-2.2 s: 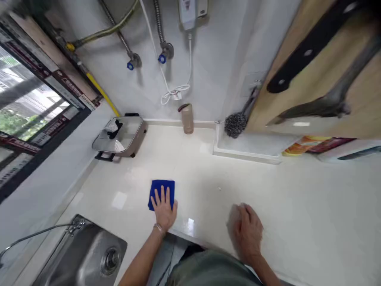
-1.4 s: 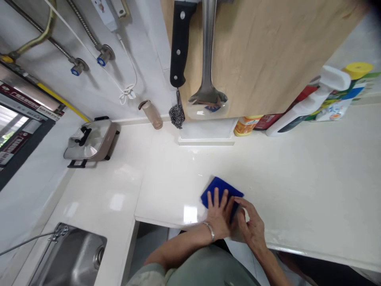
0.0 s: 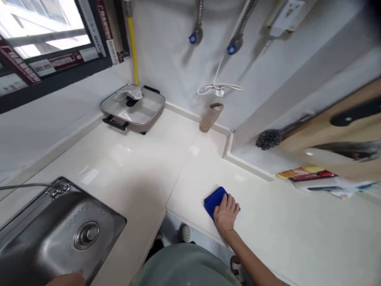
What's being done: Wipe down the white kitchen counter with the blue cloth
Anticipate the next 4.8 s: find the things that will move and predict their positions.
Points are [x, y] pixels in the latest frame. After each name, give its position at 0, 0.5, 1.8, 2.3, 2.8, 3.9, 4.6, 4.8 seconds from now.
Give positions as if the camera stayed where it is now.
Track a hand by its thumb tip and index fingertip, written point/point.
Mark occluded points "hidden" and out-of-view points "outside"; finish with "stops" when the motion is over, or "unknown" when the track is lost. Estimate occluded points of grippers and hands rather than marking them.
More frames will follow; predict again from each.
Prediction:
blue cloth: [217, 204] [167, 176] [180, 172] [242, 211] [257, 222] [247, 219] [238, 218] [242, 216]
right hand: [219, 205]/[226, 194] [166, 179]/[169, 166] [179, 173]/[179, 161] [246, 216]/[247, 200] [271, 230]/[287, 230] [248, 210]/[246, 207] [244, 212]/[244, 207] [251, 209]/[247, 205]

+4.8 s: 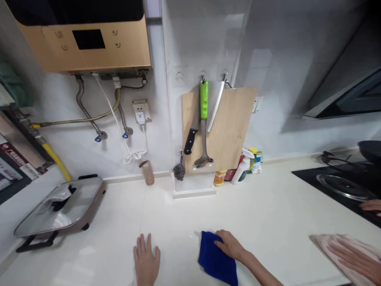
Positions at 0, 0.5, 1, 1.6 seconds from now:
blue cloth: [217, 257] [218, 230] [219, 230] [217, 232]
right hand: [218, 241]/[214, 238] [230, 244]/[224, 241] [212, 237]/[213, 231] [212, 239]/[209, 238]

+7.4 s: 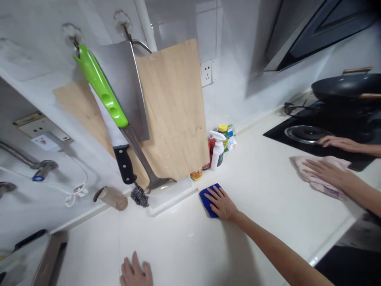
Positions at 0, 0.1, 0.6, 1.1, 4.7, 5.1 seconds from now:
blue cloth: [212, 201] [213, 209] [214, 251] [203, 209] [147, 277] [184, 265]
left hand: [142, 266]/[134, 255] [142, 266]/[134, 256] [142, 268]/[134, 258] [142, 268]/[134, 258] [161, 269]/[159, 250] [199, 265]/[195, 244]
right hand: [211, 206]/[205, 195] [212, 215]/[205, 203] [214, 262]/[201, 241] [197, 213]/[194, 201] [232, 272]/[223, 255] [235, 272]/[221, 254]

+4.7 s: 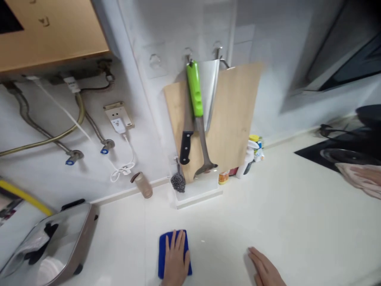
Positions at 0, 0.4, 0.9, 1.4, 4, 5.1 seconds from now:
blue cloth: [174, 253] [209, 252] [220, 214] [221, 208] [170, 232] [205, 259]
left hand: [185, 251]/[186, 233] [224, 256]/[222, 236] [233, 214]/[228, 200] [233, 207]/[228, 195] [181, 229]/[179, 214] [193, 252]/[194, 245]
right hand: [258, 273]/[249, 254] [262, 274]/[248, 251] [264, 272]/[249, 249] [265, 276]/[251, 251] unknown

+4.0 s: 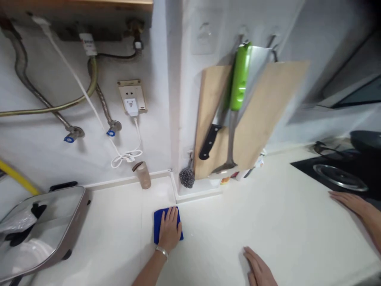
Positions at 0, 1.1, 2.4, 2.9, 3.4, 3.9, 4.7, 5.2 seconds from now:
blue cloth: [168, 225] [202, 254] [285, 247] [221, 209] [198, 269] [290, 272] outside outside
left hand: [179, 223]/[178, 209] [191, 247]/[192, 240] [150, 243]/[145, 229] [149, 243]/[144, 228] [152, 240]/[145, 227] [156, 240]/[148, 227] [153, 242]/[147, 228] [138, 263]/[136, 247]

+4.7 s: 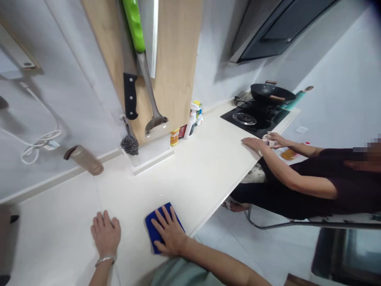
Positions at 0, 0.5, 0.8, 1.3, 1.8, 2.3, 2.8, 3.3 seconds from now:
blue cloth: [164, 228] [213, 197] [213, 189] [165, 179] [107, 264] [174, 225] [181, 230] outside
left hand: [114, 219]/[105, 212] [101, 243]/[97, 232] outside/[50, 285] outside outside outside outside outside
right hand: [156, 245]/[154, 218] [207, 205]/[206, 189] [208, 193]/[208, 180] [158, 185]/[162, 173] outside/[93, 261] [178, 236]/[164, 223] [186, 241]/[170, 230] outside

